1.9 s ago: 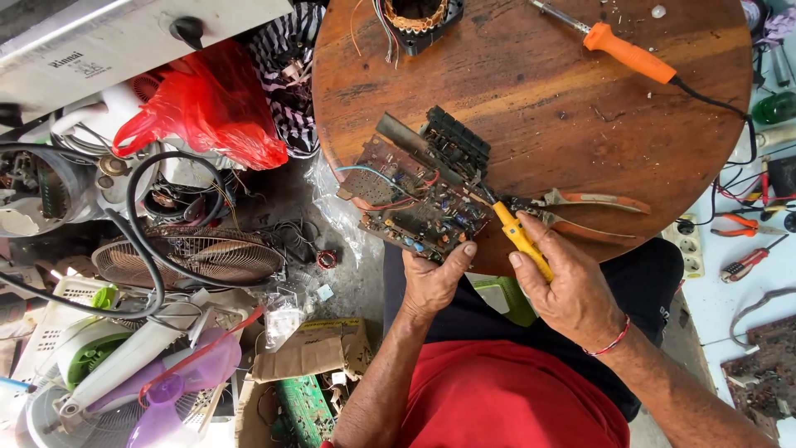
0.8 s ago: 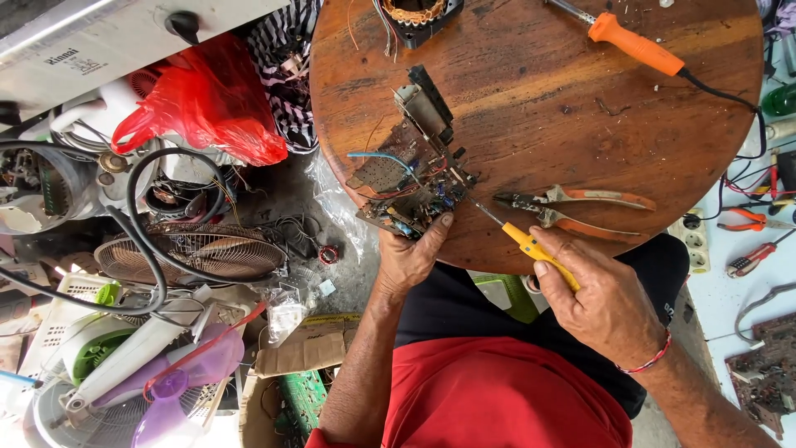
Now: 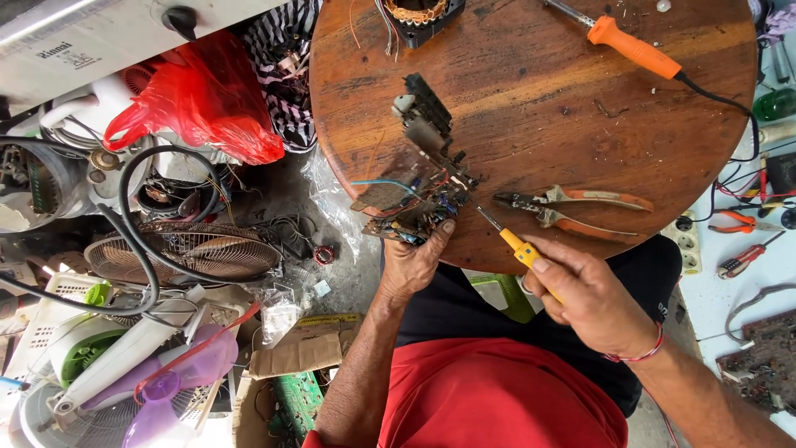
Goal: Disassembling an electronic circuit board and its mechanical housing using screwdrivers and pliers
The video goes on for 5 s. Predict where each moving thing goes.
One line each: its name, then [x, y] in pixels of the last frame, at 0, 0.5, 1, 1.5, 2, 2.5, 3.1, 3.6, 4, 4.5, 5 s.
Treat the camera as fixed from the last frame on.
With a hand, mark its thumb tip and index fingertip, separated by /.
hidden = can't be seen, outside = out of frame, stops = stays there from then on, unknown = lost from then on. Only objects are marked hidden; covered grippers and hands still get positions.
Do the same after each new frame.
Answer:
circuit board with cassette mechanism: [419, 172] [415, 173] [423, 171] [405, 184] [428, 187] [442, 206] [430, 171] [431, 106] [435, 114] [439, 116] [460, 148]
yellow screwdriver: [521, 250] [519, 249] [528, 241] [517, 237] [504, 181] [502, 139] [389, 110] [486, 246] [477, 236] [481, 234] [507, 254]
left hand: [457, 218]/[443, 206] [448, 223]/[444, 203] [467, 220]/[456, 209] [442, 217]/[444, 201] [463, 216]/[496, 216] [463, 184]/[479, 124] [435, 174]/[429, 160] [401, 162]/[389, 178] [394, 163]/[377, 199] [401, 164]/[375, 201] [454, 203]/[420, 206]
right hand: [538, 264]/[521, 239] [534, 260]/[516, 235] [543, 251]/[527, 230] [536, 255]/[527, 223] [498, 207]/[515, 189] [487, 182]/[508, 144] [422, 124]/[392, 84] [503, 285]/[497, 237] [492, 268]/[478, 228] [490, 261]/[477, 224] [518, 274]/[495, 243]

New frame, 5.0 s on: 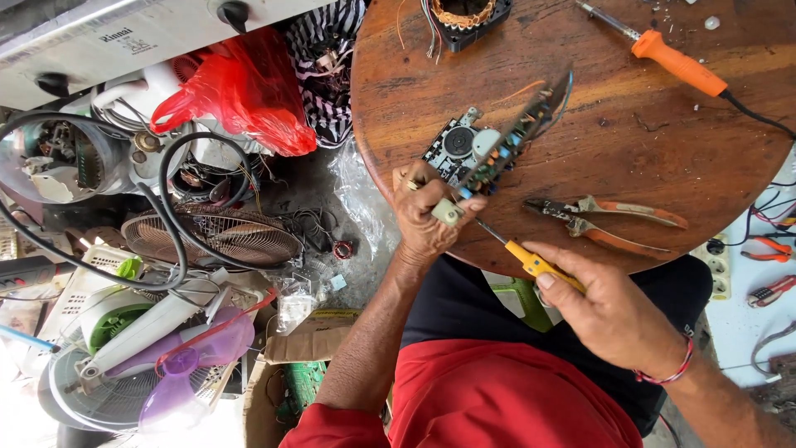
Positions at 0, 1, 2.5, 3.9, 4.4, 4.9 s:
circuit board with cassette mechanism: [495, 149] [496, 152] [493, 139] hidden hidden [413, 103]
yellow screwdriver: [529, 260] [525, 275] [512, 253] [583, 171] stops
stars-and-stripes screwdriver: [776, 290] [776, 290] [776, 290] [776, 290] [786, 288] outside
right hand: [543, 277]/[521, 245] [544, 278]/[519, 250] [532, 266]/[510, 234] [716, 357]/[709, 353] [741, 300]/[748, 291] outside

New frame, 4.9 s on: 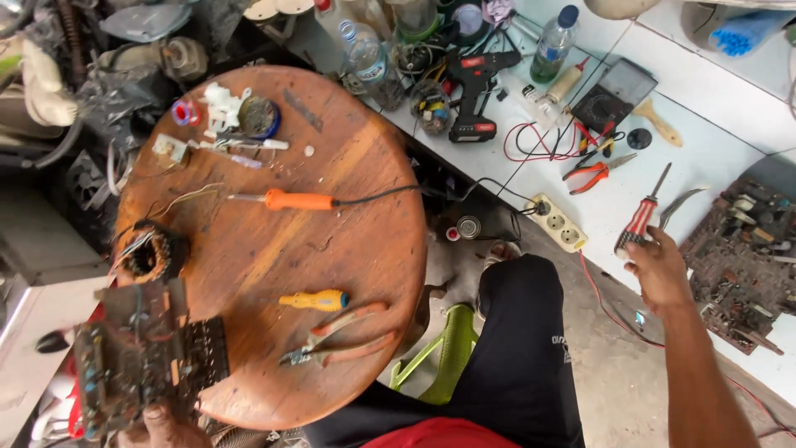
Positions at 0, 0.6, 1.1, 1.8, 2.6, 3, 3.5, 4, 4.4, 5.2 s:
circuit board with cassette mechanism: [147, 355] [109, 355] [46, 442] [97, 419] [157, 425] [196, 400] [196, 411] [178, 425] [161, 417] [156, 410]
stars-and-stripes screwdriver: [643, 217] [285, 435] outside outside [295, 447] outside outside outside outside outside
left hand: [151, 400]/[160, 416] outside/[90, 389] outside outside outside/[170, 428] outside/[166, 440] outside/[177, 445] outside outside outside
right hand: [630, 244]/[648, 229] outside/[295, 418] outside outside outside/[305, 429] outside outside outside outside outside

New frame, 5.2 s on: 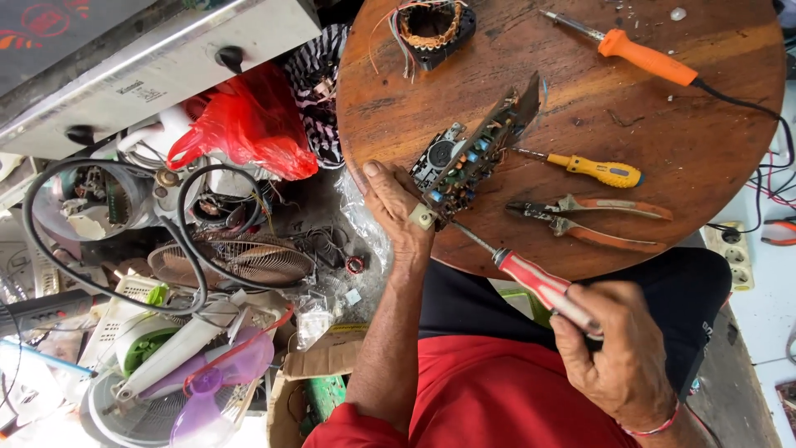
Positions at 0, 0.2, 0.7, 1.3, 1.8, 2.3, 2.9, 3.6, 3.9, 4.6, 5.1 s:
circuit board with cassette mechanism: [473, 156] [473, 153] [469, 138] [483, 122] [484, 115] [476, 112] [467, 118] [462, 111] [462, 109] [451, 125] [434, 132]
yellow screwdriver: [585, 167] [585, 167] [585, 167] [585, 167] [585, 167] [585, 167] [585, 167] [585, 167] [585, 167] [790, 233] [770, 302]
stars-and-stripes screwdriver: [529, 276] [537, 271] [535, 257] [562, 225] [562, 209] [595, 205] [611, 129] [626, 130] stops
left hand: [370, 169]/[402, 194] [367, 169]/[399, 190] [360, 159]/[390, 182] [372, 139]/[408, 176] [372, 134]/[405, 173] [363, 140]/[409, 170] [357, 139]/[357, 125] [346, 131]/[386, 146] [338, 133]/[378, 152] [370, 147]/[397, 164] [380, 148]/[364, 149]
right hand: [556, 323]/[576, 287] [578, 310]/[590, 269] [564, 312]/[590, 251] [605, 246]/[657, 187] [598, 244]/[646, 179] [646, 230]/[674, 209] [620, 150]/[633, 135] [529, 117]/[532, 111] [524, 114]/[531, 112] [782, 216]/[795, 199] [771, 296]/[770, 291]

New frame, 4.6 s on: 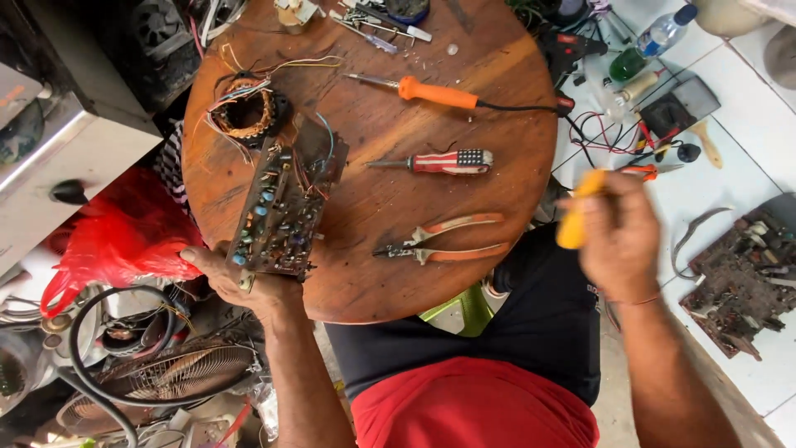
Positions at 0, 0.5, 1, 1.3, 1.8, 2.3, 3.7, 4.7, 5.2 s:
circuit board with cassette mechanism: [286, 205] [274, 215] [284, 193] [299, 207] [286, 233] [279, 233] [292, 221] [296, 209] [290, 212]
yellow screwdriver: [581, 209] [646, 235] hidden hidden hidden hidden hidden hidden hidden
left hand: [203, 259]/[249, 256] [225, 248]/[195, 265] [180, 245]/[240, 249] [177, 253]/[186, 239] [171, 231]/[221, 202] [176, 222]/[222, 192] [183, 213]/[245, 206] [183, 208]/[239, 190] [185, 211]/[249, 199]
right hand: [573, 195]/[578, 178] [642, 231]/[641, 226] unknown

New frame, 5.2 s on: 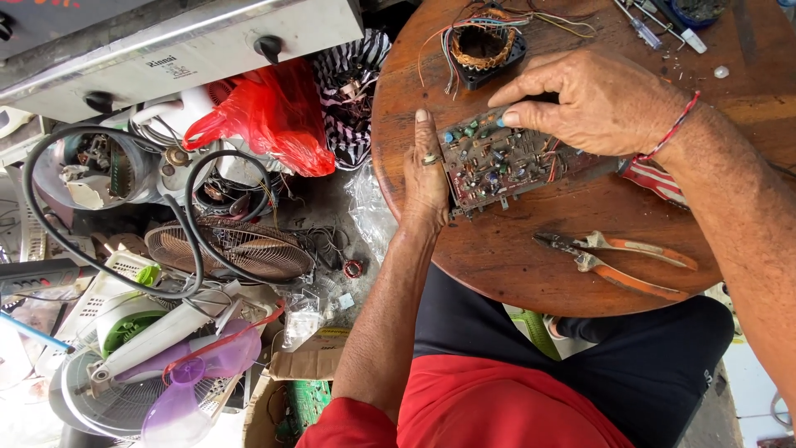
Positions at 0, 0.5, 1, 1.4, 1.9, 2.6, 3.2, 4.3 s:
circuit board with cassette mechanism: [507, 159] [520, 149] [494, 147] [519, 156] [536, 166] [554, 180] [559, 194] [561, 167]
stars-and-stripes screwdriver: [650, 179] [650, 179] [661, 179] [680, 241] [571, 302] [592, 309] [597, 310] [640, 289]
left hand: [419, 111]/[458, 129] [418, 124]/[437, 145] [415, 127]/[404, 114] [412, 137]/[428, 184] [432, 146]/[431, 185] [458, 161]/[462, 208] [474, 170]/[470, 216] [464, 151]/[471, 201]
right hand: [507, 114]/[492, 98] [617, 297]/[632, 252] [667, 214]/[679, 180] [668, 270]/[682, 237] [580, 337]/[591, 292] [624, 338]/[597, 291] [611, 340]/[604, 286] [652, 343]/[704, 287]

